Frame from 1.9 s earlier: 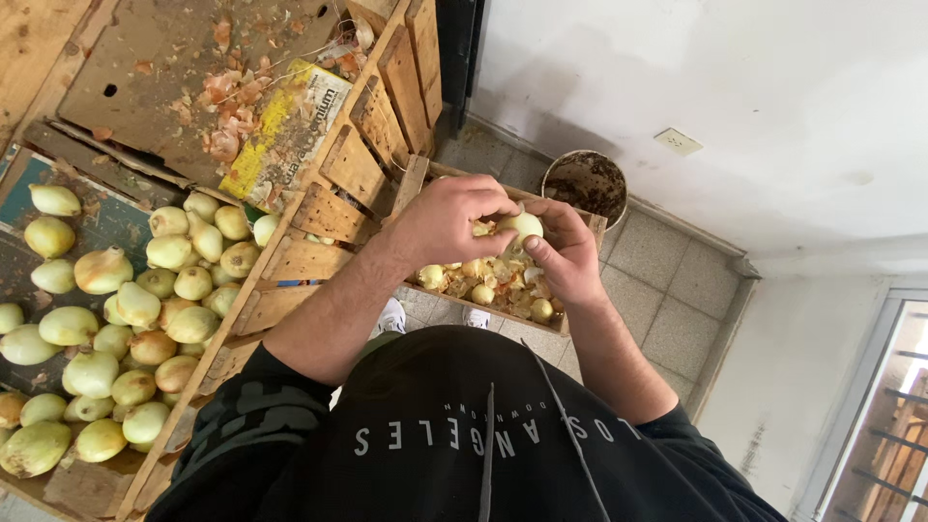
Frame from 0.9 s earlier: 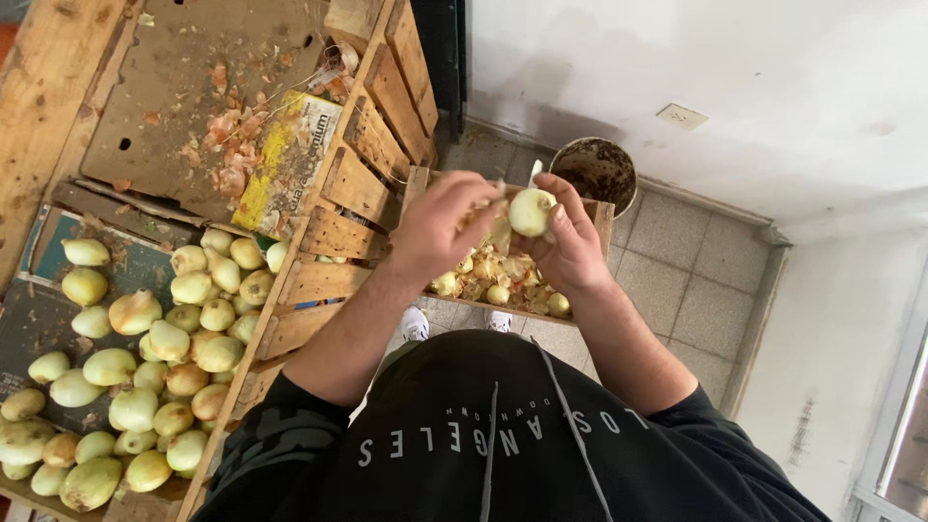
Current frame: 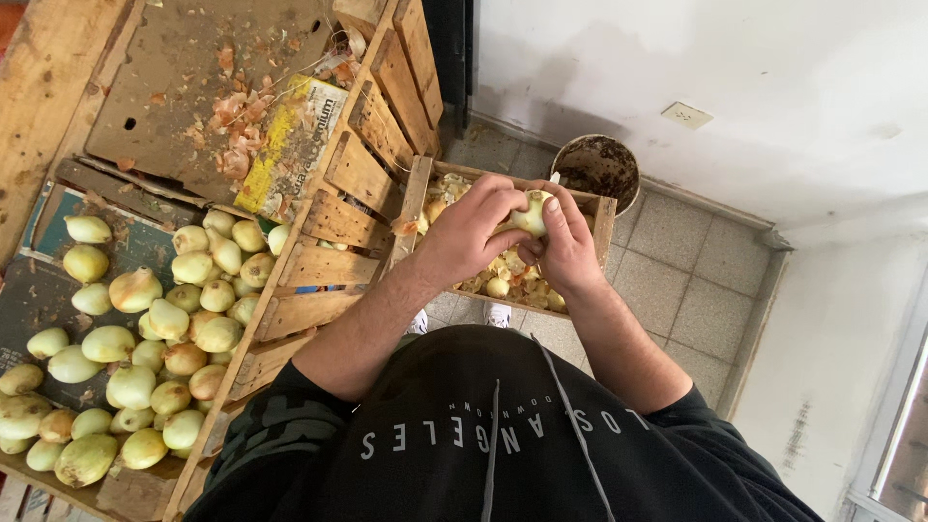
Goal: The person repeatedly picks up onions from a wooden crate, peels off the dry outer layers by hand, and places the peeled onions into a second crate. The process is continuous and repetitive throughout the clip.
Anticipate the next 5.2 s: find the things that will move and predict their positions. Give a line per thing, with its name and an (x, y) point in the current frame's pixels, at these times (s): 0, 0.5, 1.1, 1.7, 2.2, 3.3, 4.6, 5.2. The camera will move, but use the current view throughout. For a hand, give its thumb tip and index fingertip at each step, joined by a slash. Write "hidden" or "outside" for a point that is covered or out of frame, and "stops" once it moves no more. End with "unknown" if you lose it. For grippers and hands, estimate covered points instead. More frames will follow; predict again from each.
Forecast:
pale white-green onion: (532, 213) (536, 215) (531, 221) (533, 219) (543, 201) (379, 224) (87, 378) (87, 378)
left hand: (526, 231)/(526, 210) (527, 233)/(533, 205) (511, 227)/(518, 222) (516, 218)/(519, 218) (525, 271)/(528, 253) (412, 241)/(370, 204) (349, 294)/(335, 291) (440, 263)/(430, 261)
right hand: (553, 201)/(530, 185) (554, 204)/(533, 188) (550, 206)/(529, 197) (547, 200)/(529, 200) (574, 176)/(536, 187) (494, 199)/(506, 242) (541, 314)/(545, 307) (536, 299)/(534, 280)

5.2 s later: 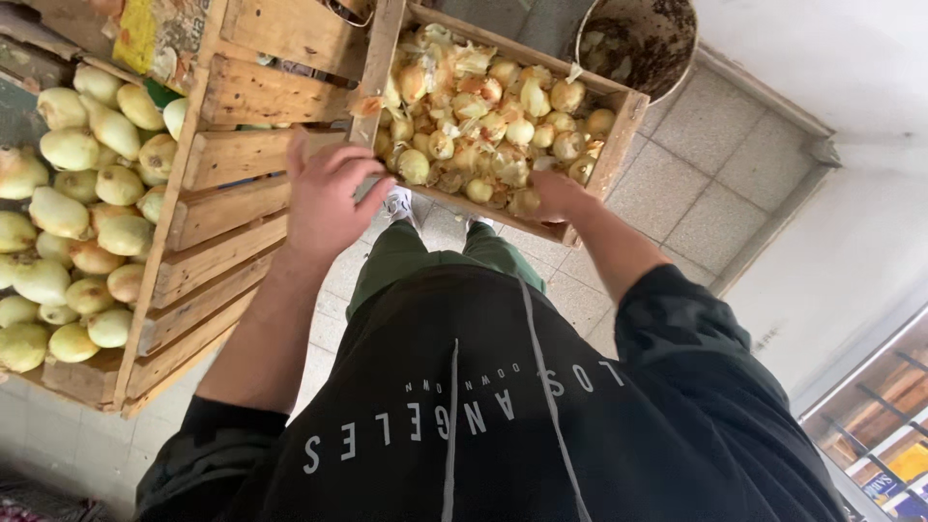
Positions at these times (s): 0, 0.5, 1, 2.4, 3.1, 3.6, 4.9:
large pale yellow onion: (528, 200) (526, 158) (514, 139) (554, 109) (507, 121) (546, 126) (376, 146)
left hand: (397, 177)/(385, 172) (543, 193)/(534, 119) (518, 128)/(518, 142) (544, 96)/(520, 106) (480, 95)/(476, 101) (510, 173)/(513, 163) (337, 124)/(372, 97)
right hand: (521, 214)/(525, 187) (554, 118)/(532, 146) (519, 148)/(522, 130) (613, 115)/(556, 116) (560, 107)/(529, 74) (608, 98)/(548, 81) (388, 168)/(420, 106)

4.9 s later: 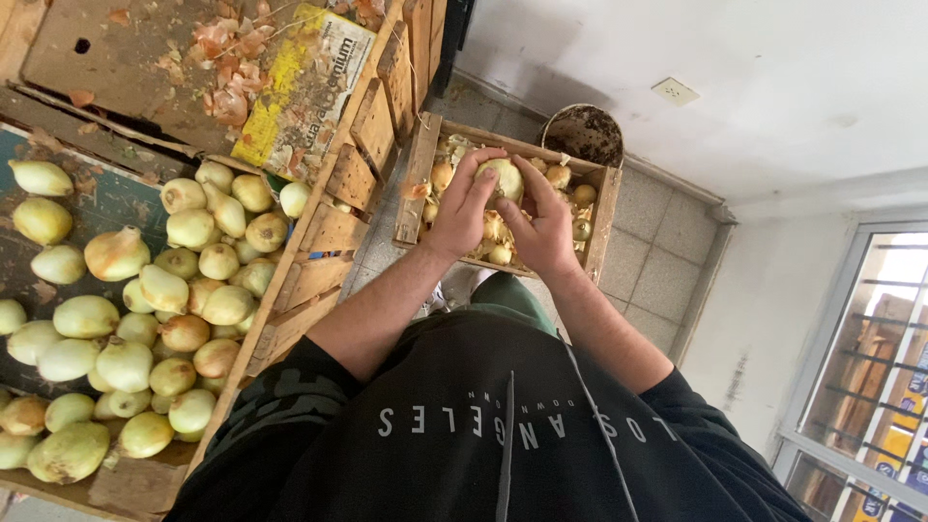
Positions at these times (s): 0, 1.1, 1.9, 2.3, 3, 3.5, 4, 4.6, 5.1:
large pale yellow onion: (499, 183) (532, 194) (626, 155) (608, 157) (591, 157) (602, 168) (601, 161) (604, 164) (616, 175)
left hand: (489, 162)/(507, 145) (541, 203)/(538, 167) (590, 165)/(598, 137) (562, 164)/(582, 140) (510, 151)/(507, 133) (590, 187)/(588, 150) (574, 164)/(563, 158) (557, 167)/(550, 169) (521, 163)/(505, 141)
right hand: (500, 201)/(520, 158) (558, 165)/(551, 183) (585, 173)/(582, 145) (569, 175)/(569, 142) (583, 171)/(575, 127) (606, 136)/(573, 144) (566, 184)/(573, 130) (565, 183)/(584, 138) (604, 194)/(591, 148)

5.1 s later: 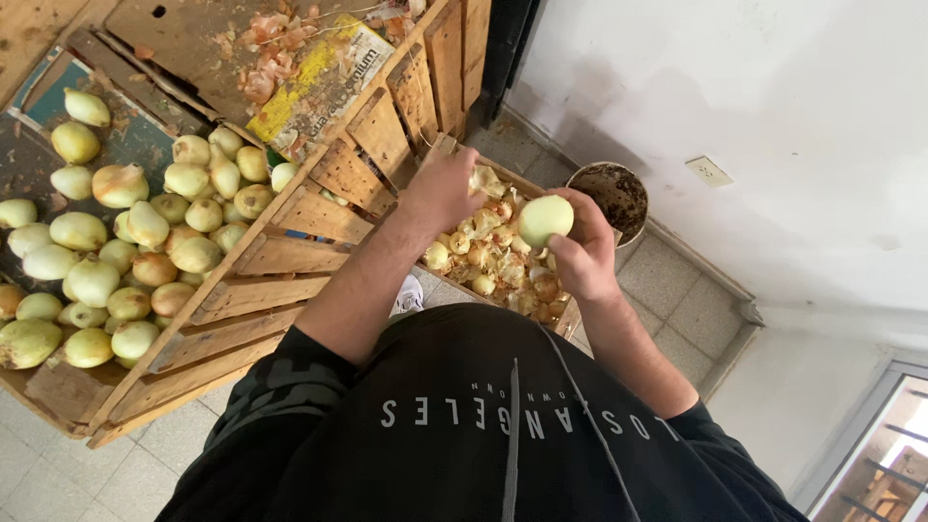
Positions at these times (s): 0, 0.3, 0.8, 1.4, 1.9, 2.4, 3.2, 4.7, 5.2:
large pale yellow onion: (545, 220) (545, 209) (536, 209) (546, 211) (516, 243) (57, 271) (47, 224) stops
small yellow onion: hidden hidden hidden hidden hidden hidden hidden (546, 204) (550, 224)
left hand: (486, 194)/(479, 171) (528, 220)/(528, 202) (513, 209)/(508, 212) (516, 197)/(519, 194) (516, 267)/(512, 209) (84, 259)/(37, 253) (295, 262)/(293, 254) (538, 229)/(547, 189) (541, 236)/(538, 228)
right hand: (547, 240)/(550, 194) (542, 227)/(556, 190) (531, 227)/(552, 190) (544, 225)/(562, 188) (525, 205)/(516, 212) (496, 285)/(510, 285) (500, 279)/(536, 272) (557, 217)/(552, 194) (566, 223)/(564, 207)

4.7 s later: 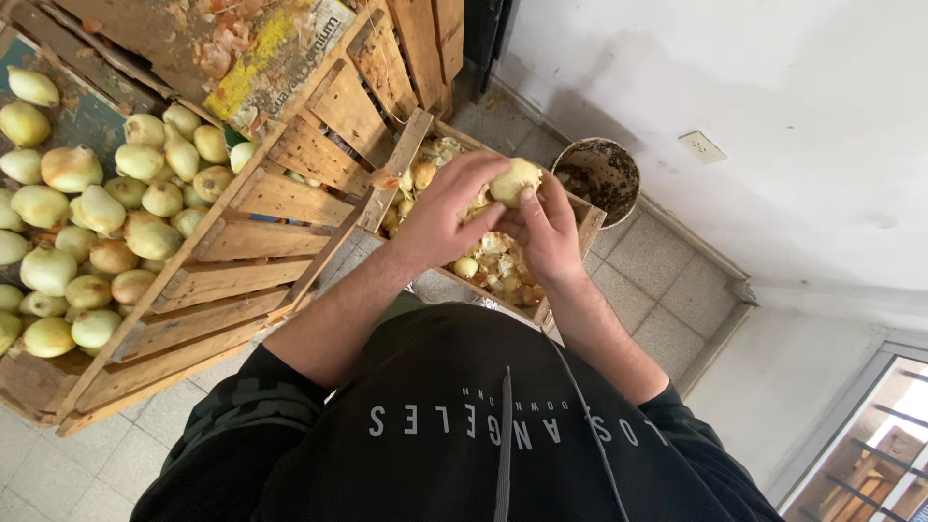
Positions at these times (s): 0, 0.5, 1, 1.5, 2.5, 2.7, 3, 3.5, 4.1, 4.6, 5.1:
small yellow onion: (515, 181) (517, 202) (520, 203) (517, 214) (493, 202) (500, 197) (511, 206) (515, 210) (518, 212) (512, 219) (519, 236)
left hand: (503, 208)/(511, 164) (504, 216)/(500, 207) (509, 215)/(495, 211) (477, 183)/(463, 171) (488, 211)/(498, 178) (494, 194)/(499, 169) (496, 196)/(505, 186) (491, 187)/(488, 187) (497, 228)/(517, 188) (500, 241)/(503, 211) (496, 244)/(486, 242)
right hand: (528, 194)/(525, 169) (538, 201)/(537, 184) (544, 201)/(542, 190) (537, 216)/(543, 194) (508, 224)/(539, 187) (486, 232)/(517, 177) (491, 229)/(522, 182) (500, 231)/(530, 189) (523, 226)/(530, 184) (529, 211)/(511, 191) (530, 198)/(513, 208)

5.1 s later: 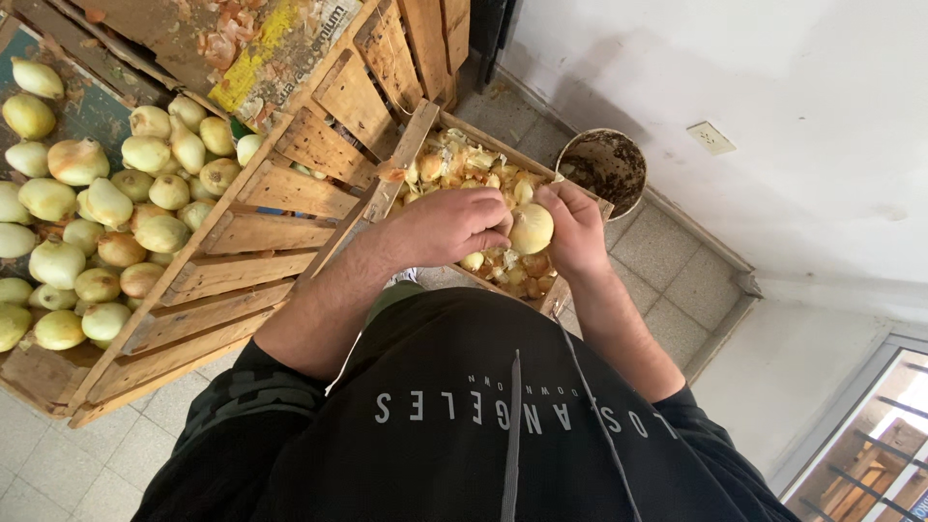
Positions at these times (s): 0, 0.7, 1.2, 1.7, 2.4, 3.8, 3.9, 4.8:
small yellow onion: (529, 228) (512, 207) (514, 208) (516, 208) (528, 198) (412, 236) (374, 239) hidden
left hand: (507, 236)/(497, 234) (510, 231)/(510, 205) (511, 231)/(500, 207) (509, 230)/(490, 214) (515, 221)/(509, 206) (428, 264)/(409, 205) (391, 263)/(371, 206) (219, 240)/(201, 226)
right hand: (540, 190)/(522, 199) (540, 197)/(511, 170) (529, 206)/(514, 174) (531, 204)/(516, 177) (561, 184)/(526, 172) (421, 194)/(441, 227) (415, 192)/(442, 215) (493, 219)/(525, 217)

